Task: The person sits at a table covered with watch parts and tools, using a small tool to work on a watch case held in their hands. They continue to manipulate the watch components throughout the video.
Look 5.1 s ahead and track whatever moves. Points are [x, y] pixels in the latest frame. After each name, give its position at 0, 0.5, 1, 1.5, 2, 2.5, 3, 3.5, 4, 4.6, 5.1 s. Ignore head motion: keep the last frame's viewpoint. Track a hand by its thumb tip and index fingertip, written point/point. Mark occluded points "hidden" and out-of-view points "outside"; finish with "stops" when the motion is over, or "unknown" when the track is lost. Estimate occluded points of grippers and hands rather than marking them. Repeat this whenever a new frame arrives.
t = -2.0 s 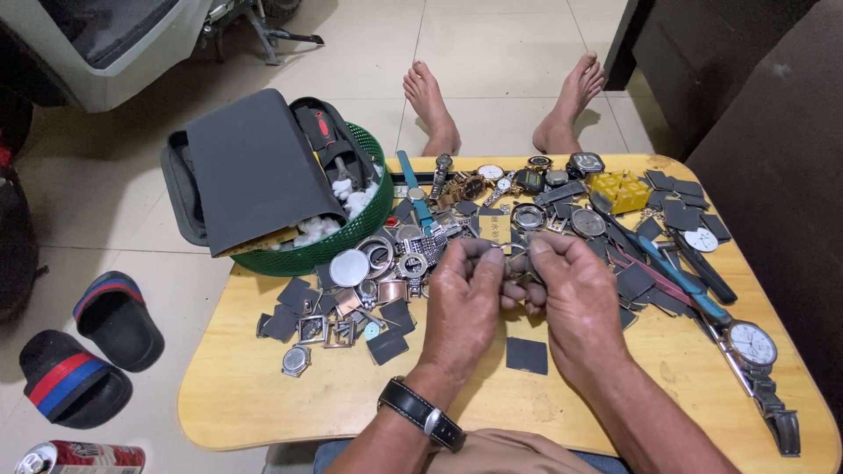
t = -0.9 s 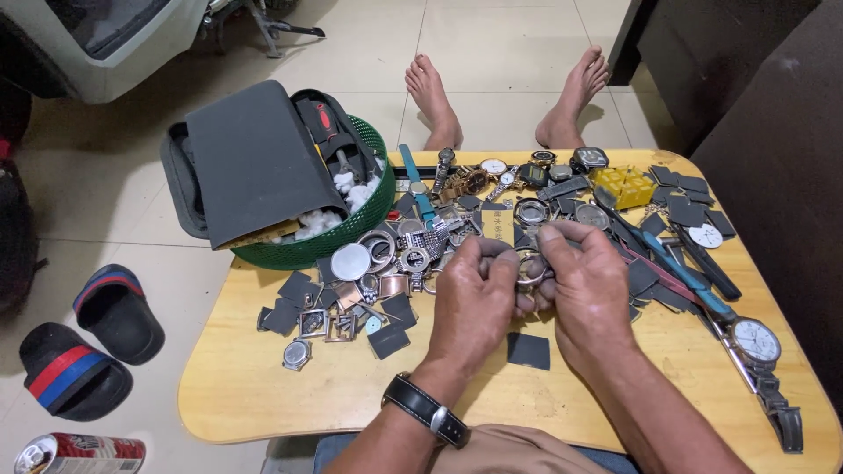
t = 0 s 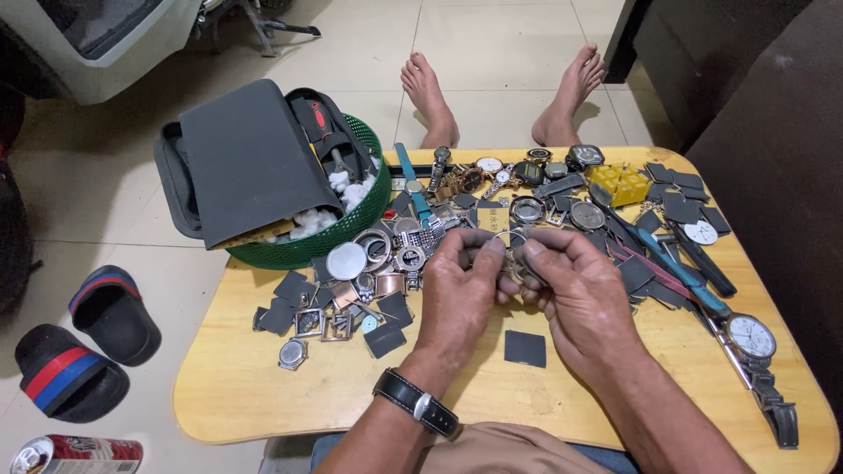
left hand: [495, 245]/[498, 240] [513, 255]/[525, 264] [513, 266]/[529, 282] [504, 262]/[516, 282] [495, 259]/[512, 282] [495, 260]/[509, 280] [488, 258]/[508, 278] [488, 254]/[509, 272] [487, 242]/[506, 258] [505, 247]/[511, 268] [491, 246]/[509, 266]
right hand: [528, 244]/[535, 232] [519, 235]/[529, 232] [535, 238]/[535, 228] [527, 248]/[524, 237] [523, 245]/[522, 236] [512, 238]/[511, 237] [517, 244]/[516, 236] [514, 241]/[519, 230] [525, 240]/[526, 229] [534, 242]/[530, 227] [522, 234]/[522, 226]

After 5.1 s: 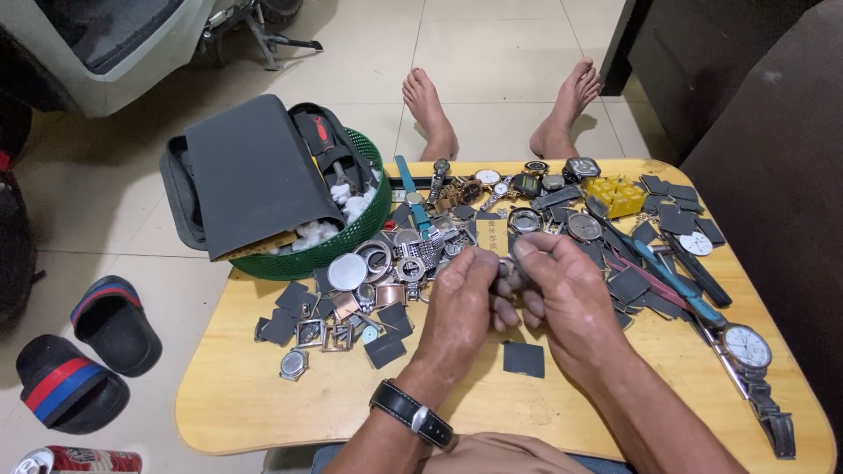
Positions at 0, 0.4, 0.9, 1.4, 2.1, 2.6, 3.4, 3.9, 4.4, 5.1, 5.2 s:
right hand: [520, 245]/[520, 237] [515, 246]/[514, 244] [520, 247]/[515, 242] [525, 247]/[517, 240] [518, 255]/[513, 254] [524, 247]/[518, 247] [521, 245]/[518, 248] [520, 250]/[518, 245] [532, 245]/[527, 244] stops

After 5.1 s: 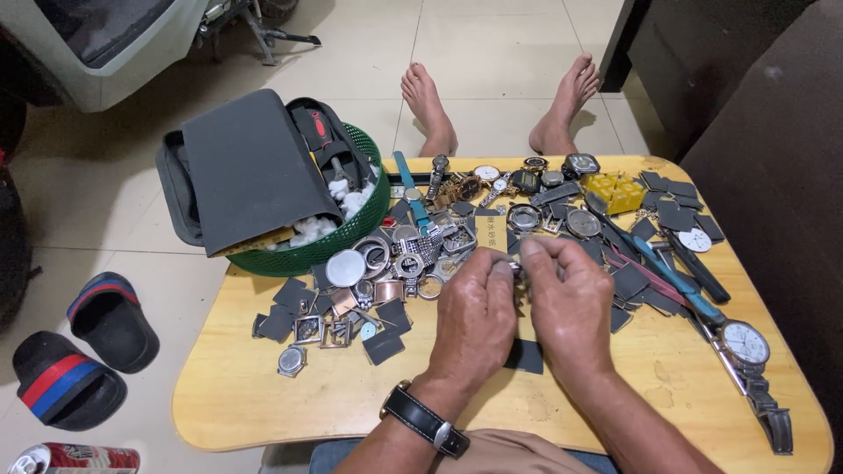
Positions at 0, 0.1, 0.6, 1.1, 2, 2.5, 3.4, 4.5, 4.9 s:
left hand: [493, 266]/[519, 271] [492, 264]/[516, 272] [496, 265]/[518, 276] [507, 258]/[521, 272] [511, 250]/[528, 270] [509, 256]/[529, 282] [516, 275]/[530, 271] [519, 275]/[534, 264] [519, 277]/[535, 264]
right hand: [532, 244]/[525, 244] [529, 250]/[522, 248] [534, 245]/[527, 241] [538, 239]/[534, 236] [537, 246]/[542, 237] [538, 243]/[540, 238] [518, 250]/[517, 250] [536, 253]/[532, 253] [538, 247]/[532, 249]

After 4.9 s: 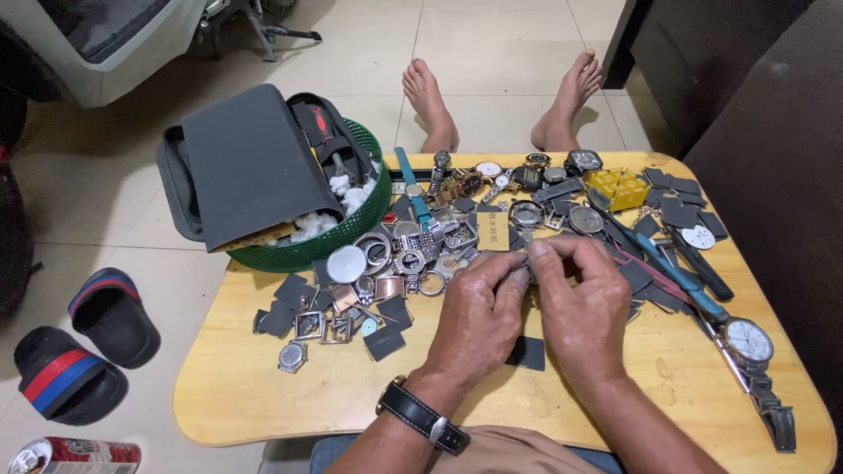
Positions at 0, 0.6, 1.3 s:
small dark gray sandpaper piece: [531, 253] [536, 251] [546, 243]
left hand: [521, 272]/[537, 259] [516, 262]/[537, 269] [517, 261]/[536, 280]
right hand: [540, 243]/[535, 244] [540, 234]/[532, 240] [554, 226]/[545, 227]

